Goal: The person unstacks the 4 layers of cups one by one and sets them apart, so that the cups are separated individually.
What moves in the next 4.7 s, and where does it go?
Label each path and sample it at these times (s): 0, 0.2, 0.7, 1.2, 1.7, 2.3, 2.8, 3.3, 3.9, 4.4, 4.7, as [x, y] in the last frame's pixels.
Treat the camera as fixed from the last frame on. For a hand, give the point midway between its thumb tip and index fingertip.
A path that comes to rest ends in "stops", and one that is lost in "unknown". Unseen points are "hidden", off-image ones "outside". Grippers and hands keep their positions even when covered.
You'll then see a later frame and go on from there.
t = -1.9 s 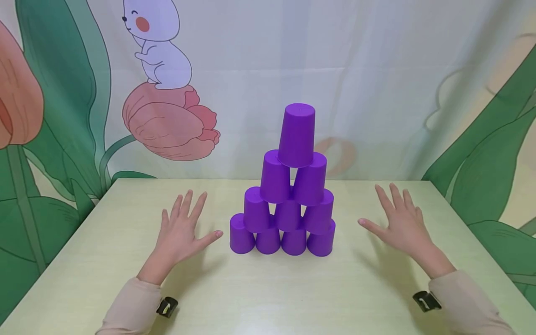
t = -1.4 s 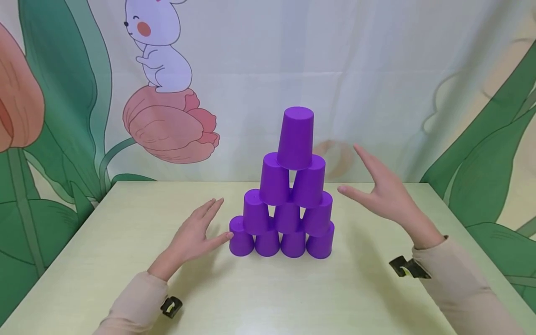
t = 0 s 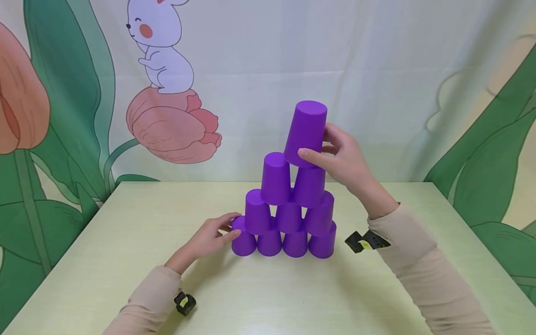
purple plastic cup: [306, 134] [318, 133] [356, 135] [374, 153] [374, 171] [371, 191] [368, 201] [364, 210] stops
right hand: [301, 142] [311, 140] [343, 142] [361, 156] [362, 171] [361, 188] [360, 196] [358, 206] [365, 203] [373, 196] [370, 192]

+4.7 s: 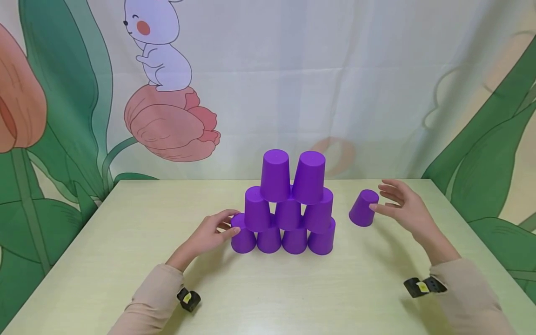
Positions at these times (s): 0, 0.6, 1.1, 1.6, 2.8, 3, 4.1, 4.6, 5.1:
purple plastic cup: [309, 178] [309, 178] [309, 178] [309, 178] [338, 180] [347, 180] [396, 183] [407, 187] [405, 194]
right hand: [368, 189] [346, 184] [323, 182] [305, 182] [329, 186] [338, 186] [382, 188] [391, 191] [393, 195]

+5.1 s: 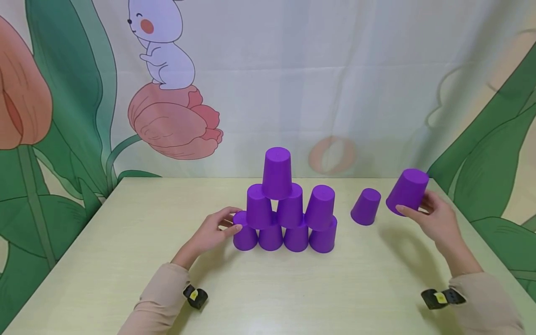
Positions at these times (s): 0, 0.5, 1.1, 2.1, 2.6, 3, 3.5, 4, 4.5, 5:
purple plastic cup: [407, 193] [401, 195] [394, 198] [390, 208] [391, 212] [390, 204] stops
right hand: [395, 194] [391, 197] [384, 199] [382, 208] [390, 202] [391, 192] [379, 189] [358, 189] [338, 191] [317, 189]

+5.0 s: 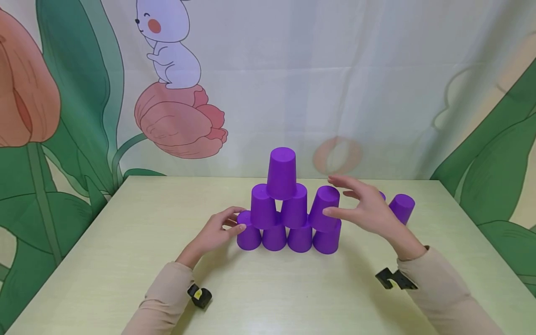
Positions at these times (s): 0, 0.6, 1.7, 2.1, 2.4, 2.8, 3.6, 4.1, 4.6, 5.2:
purple plastic cup: [282, 173] [282, 173] [282, 174] [289, 175] [296, 178] [307, 181] [335, 188] [358, 189] [377, 190] [401, 193]
right hand: [322, 191] [304, 179] [276, 175] [282, 176] [290, 178] [299, 181] [326, 188] [345, 189] [365, 190] [386, 191]

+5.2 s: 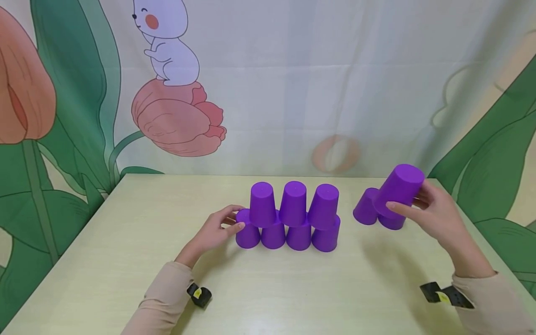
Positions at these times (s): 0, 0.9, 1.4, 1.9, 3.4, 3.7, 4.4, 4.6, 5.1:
purple plastic cup: [399, 192] [424, 196] [434, 199] [436, 202] [423, 215] stops
right hand: [384, 190] [409, 193] [416, 196] [420, 198] [411, 207] [417, 205] [424, 197] [419, 196] [382, 203]

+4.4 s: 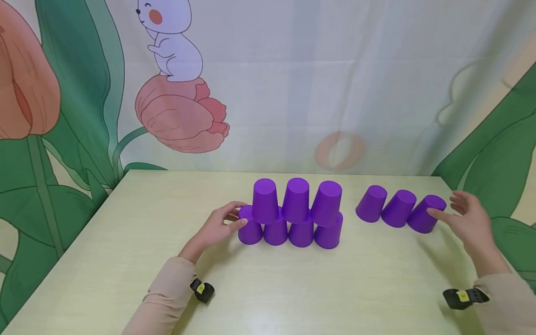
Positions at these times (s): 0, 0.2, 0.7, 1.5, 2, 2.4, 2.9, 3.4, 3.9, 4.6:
purple plastic cup: [327, 204] [327, 204] [327, 204] [327, 204] [327, 204] [326, 204] [330, 202] [347, 205] [366, 207] [376, 212]
right hand: [428, 196] [423, 194] [385, 200] [341, 199] [326, 193] [321, 192] [325, 191] [341, 193] [358, 195] [370, 199]

